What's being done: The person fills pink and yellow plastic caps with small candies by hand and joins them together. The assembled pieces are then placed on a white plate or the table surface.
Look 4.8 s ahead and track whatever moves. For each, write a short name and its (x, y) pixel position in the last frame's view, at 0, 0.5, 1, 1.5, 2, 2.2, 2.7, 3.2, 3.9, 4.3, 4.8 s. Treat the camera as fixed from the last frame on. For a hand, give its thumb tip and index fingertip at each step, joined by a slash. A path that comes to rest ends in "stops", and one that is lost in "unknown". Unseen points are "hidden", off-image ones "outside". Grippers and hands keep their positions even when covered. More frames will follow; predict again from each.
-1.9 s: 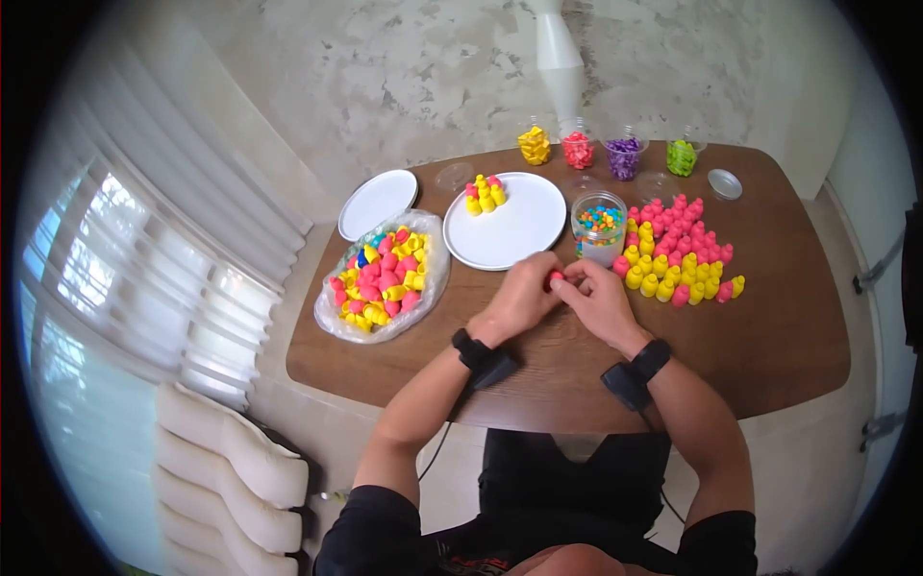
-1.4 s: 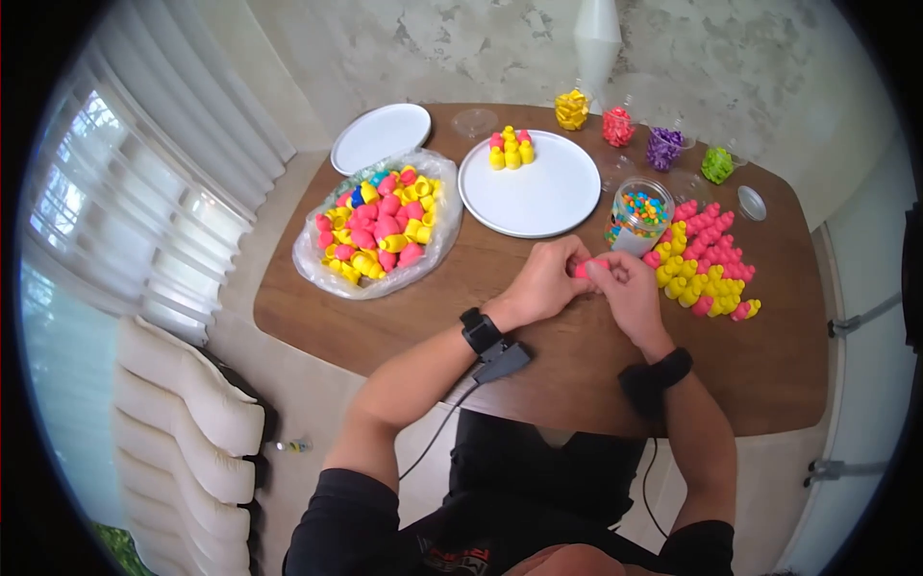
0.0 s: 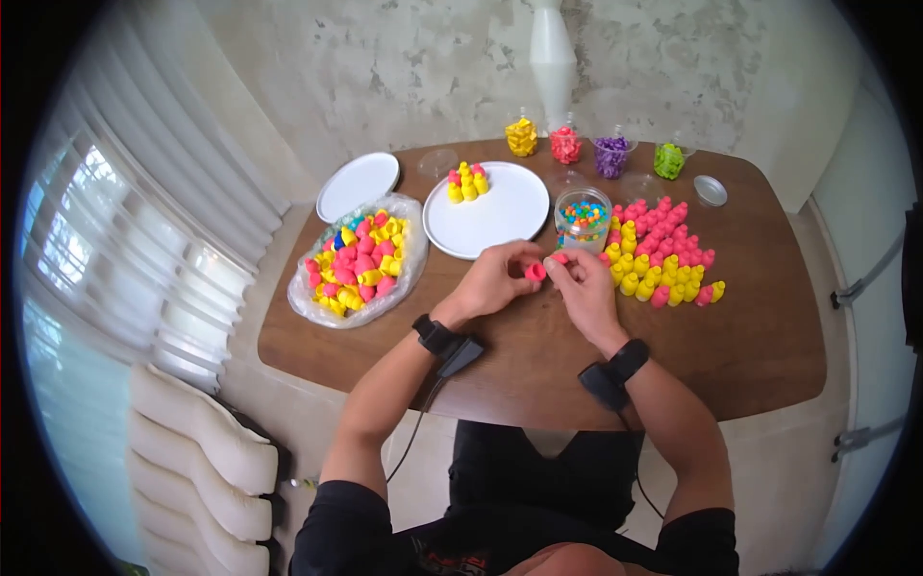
pink plastic duck container: (535, 272) (547, 286) (549, 284) (538, 287) (606, 275) stops
yellow plastic duck container: (454, 193) (454, 193) (454, 193) (454, 193) (454, 193) (454, 193) (454, 193) (449, 189) (540, 275) (533, 258) (569, 203)
left hand: (540, 281)/(542, 257) (529, 298)/(523, 282) (528, 297)/(524, 283) (528, 301)/(525, 287) (533, 311)/(547, 263) (523, 283)/(532, 253) (460, 213)/(454, 198) (458, 199)/(447, 189) (544, 285)/(536, 271) (540, 269)/(534, 251) (572, 214)/(582, 189)
right hand: (546, 266)/(550, 263) (528, 289)/(532, 279) (522, 291)/(527, 283) (560, 255)/(551, 262) (506, 314)/(514, 320) (518, 295)/(519, 294) (560, 252)/(558, 275) (547, 265)/(550, 286) (540, 272)/(545, 275) (552, 258)/(551, 268) (542, 268)/(547, 269)

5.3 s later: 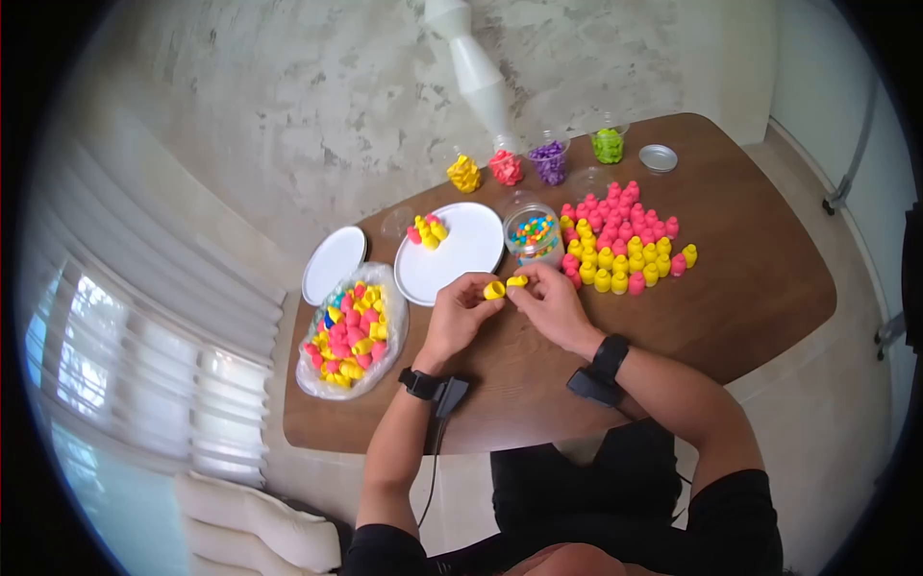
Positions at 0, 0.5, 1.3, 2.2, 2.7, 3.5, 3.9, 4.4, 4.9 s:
yellow plastic duck container: (495, 291) (512, 305) (516, 305) (560, 273) stops
pink plastic duck container: (414, 235) (414, 235) (414, 235) (413, 235) (393, 241) (507, 302) (501, 303) (479, 247) (496, 232)
left hand: (501, 301)/(497, 282) (507, 317)/(494, 291) (506, 325)/(504, 301) (405, 242)/(397, 222) (401, 244)/(393, 241) (510, 313)/(502, 301) (509, 310)/(500, 297) (492, 256)/(484, 238) (507, 243)/(505, 220)
right hand: (512, 291)/(514, 280) (507, 313)/(504, 299) (492, 325)/(500, 323) (500, 300)/(512, 310) (510, 283)/(515, 296) (502, 305)/(507, 302) (506, 288)/(506, 297) (505, 287)/(509, 289) (508, 287)/(512, 290)

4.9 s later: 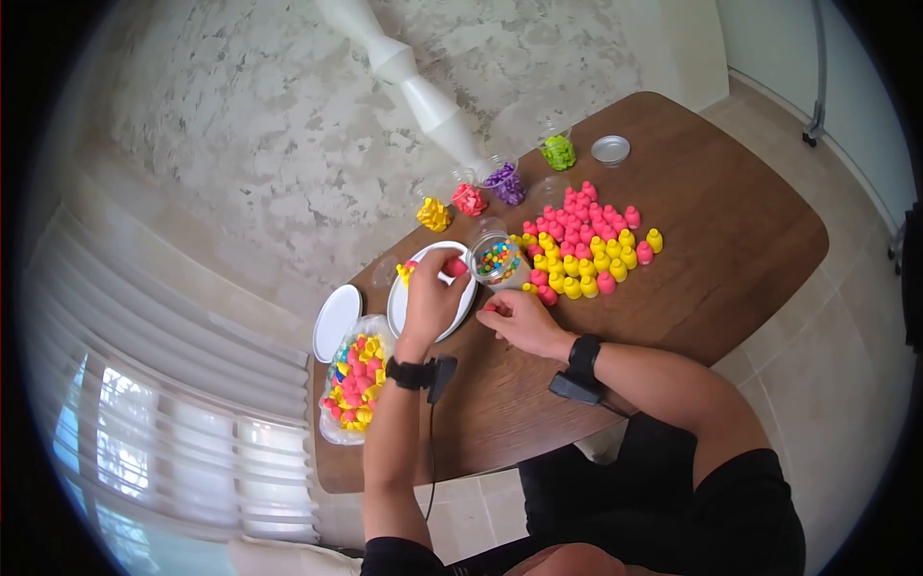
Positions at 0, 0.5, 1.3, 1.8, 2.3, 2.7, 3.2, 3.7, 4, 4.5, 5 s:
pink plastic duck container: (456, 268) (482, 332) (482, 331) (481, 332) (476, 333) (522, 315) (543, 299) (550, 290) stops
pink plastic duck container: (411, 265) (411, 265) (411, 265) (411, 265) (411, 265) (411, 265) (411, 265) (411, 265) (413, 265) (436, 272) (448, 288)
left hand: (467, 276)/(461, 255) (493, 345)/(484, 325) (485, 341)/(464, 313) (489, 341)/(468, 314) (482, 341)/(470, 313) (488, 343)/(489, 313) (462, 326)/(463, 316) (390, 274)/(389, 273) (403, 258)/(397, 260) (434, 269)/(426, 268) (457, 292)/(447, 284)
right hand: (480, 315)/(486, 317) (483, 331)/(485, 321) (481, 335)/(482, 328) (479, 337)/(482, 329) (492, 325)/(492, 315) (472, 380)/(488, 378) (486, 316)/(493, 320) stops

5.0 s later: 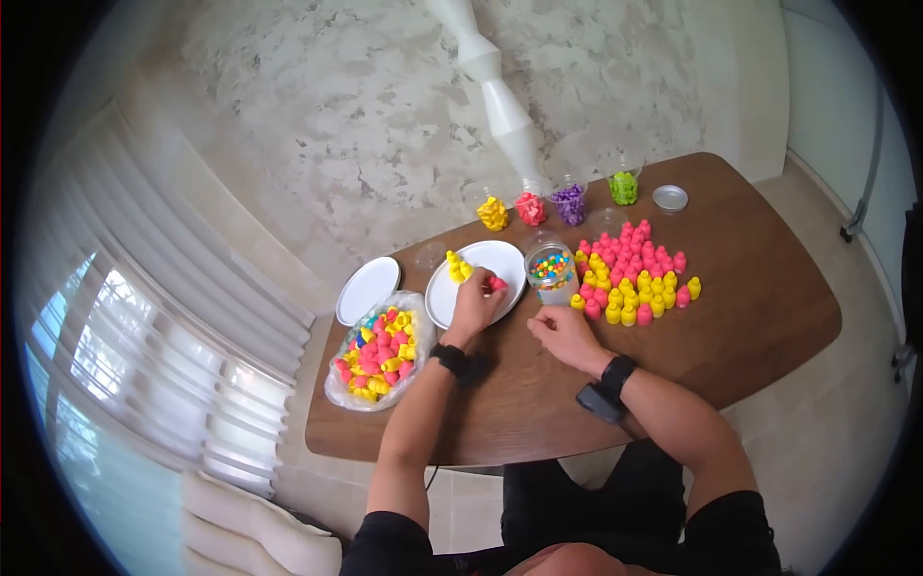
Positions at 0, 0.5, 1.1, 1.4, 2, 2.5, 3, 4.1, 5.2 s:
pink plastic duck container: (496, 284) (535, 318) (511, 297) (532, 261) (518, 321) (535, 329) (532, 331) (585, 309) (585, 309)
yellow plastic duck container: (456, 275) (456, 275) (456, 275) (456, 275) (456, 275) (456, 275) (456, 275) (453, 273) (521, 323)
left hand: (504, 289)/(497, 280) (535, 327)/(528, 317) (519, 305)/(516, 294) (533, 269)/(538, 248) (526, 330)/(518, 315) (528, 339)/(518, 316) (525, 341)/(522, 329) (455, 282)/(444, 273) (526, 330)/(520, 317)
right hand: (530, 323)/(538, 328) (527, 324)/(534, 321) (532, 310)/(534, 311) (529, 314)/(533, 316) (534, 315)/(538, 305) (525, 334)/(528, 326) (515, 339)/(520, 335) (530, 309)/(536, 328) (528, 309)/(527, 318)

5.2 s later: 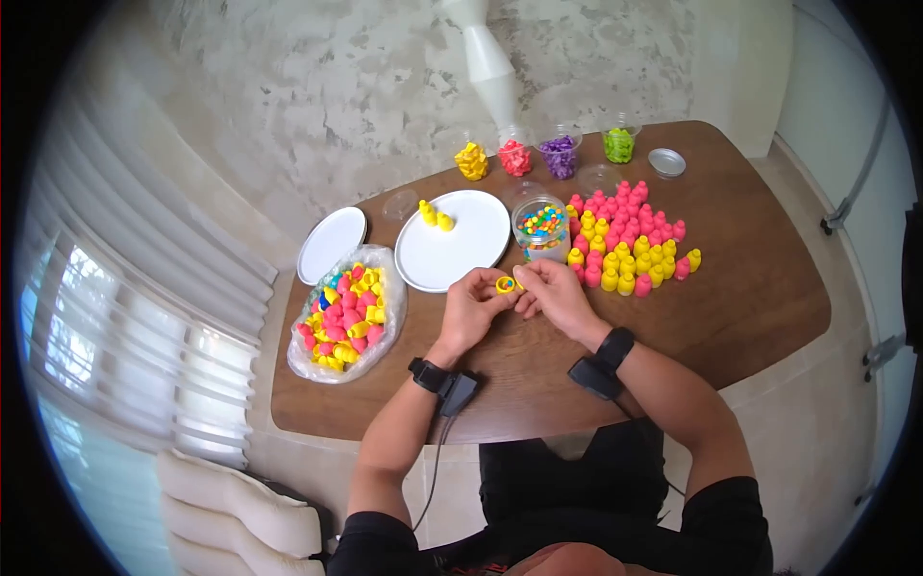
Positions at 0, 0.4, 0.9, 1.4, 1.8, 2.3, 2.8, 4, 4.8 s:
yellow plastic duck container: (506, 285) (510, 222) (499, 248) (514, 297) (518, 295) (521, 294) (517, 296) (569, 268) (569, 268)
yellow plastic duck container: (444, 222) (444, 222) (444, 222) (444, 222) (444, 222) (444, 222) (444, 222) (450, 229) (512, 292)
left hand: (513, 294)/(505, 279) (518, 233)/(518, 206) (505, 259)/(499, 242) (514, 308)/(502, 279) (510, 310)/(495, 274) (509, 309)/(495, 273) (514, 309)/(508, 288) (460, 237)/(451, 230) (518, 304)/(510, 287)
right hand: (517, 272)/(515, 281) (512, 280)/(516, 277) (520, 274)/(524, 280) (511, 299)/(511, 290) (507, 300)/(509, 292) (506, 303)/(510, 294) (511, 294)/(518, 299) (516, 282)/(525, 292) (516, 280)/(515, 290)

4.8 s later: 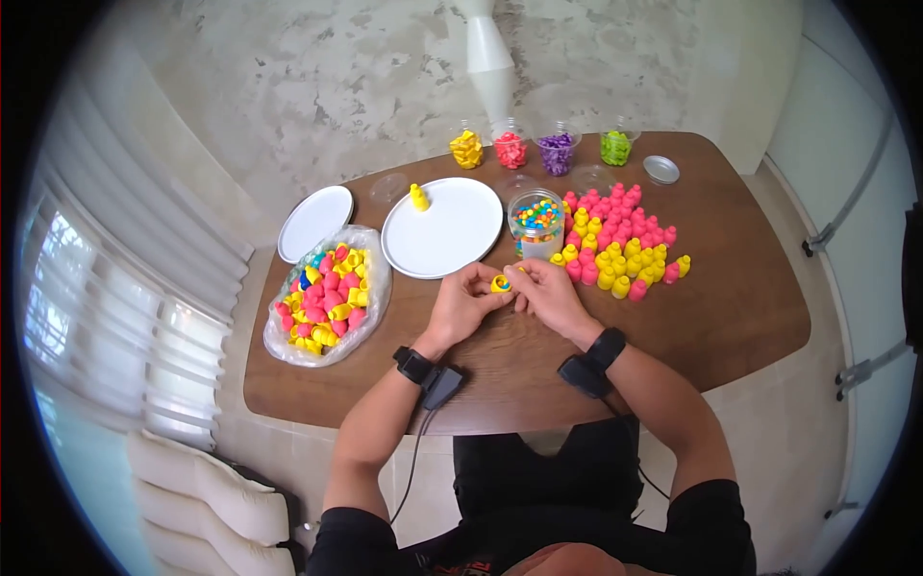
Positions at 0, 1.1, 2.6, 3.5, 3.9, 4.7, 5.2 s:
yellow plastic duck container: (500, 284) (494, 221) (546, 268) (546, 268) hidden hidden hidden
yellow plastic duck container: (420, 202) (420, 202) (420, 202) (415, 197) (420, 207) (508, 289) (502, 285)
left hand: (508, 295)/(501, 278) (505, 234)/(508, 215) (494, 293)/(498, 257) (427, 201)/(406, 197) (427, 209)/(421, 208) (505, 304)/(501, 293) (506, 294)/(500, 281)
right hand: (509, 270)/(506, 282) (506, 273)/(512, 278) (482, 313)/(487, 310) (516, 266)/(520, 281) (534, 252)/(536, 269) (496, 294)/(508, 291) (512, 266)/(510, 279)

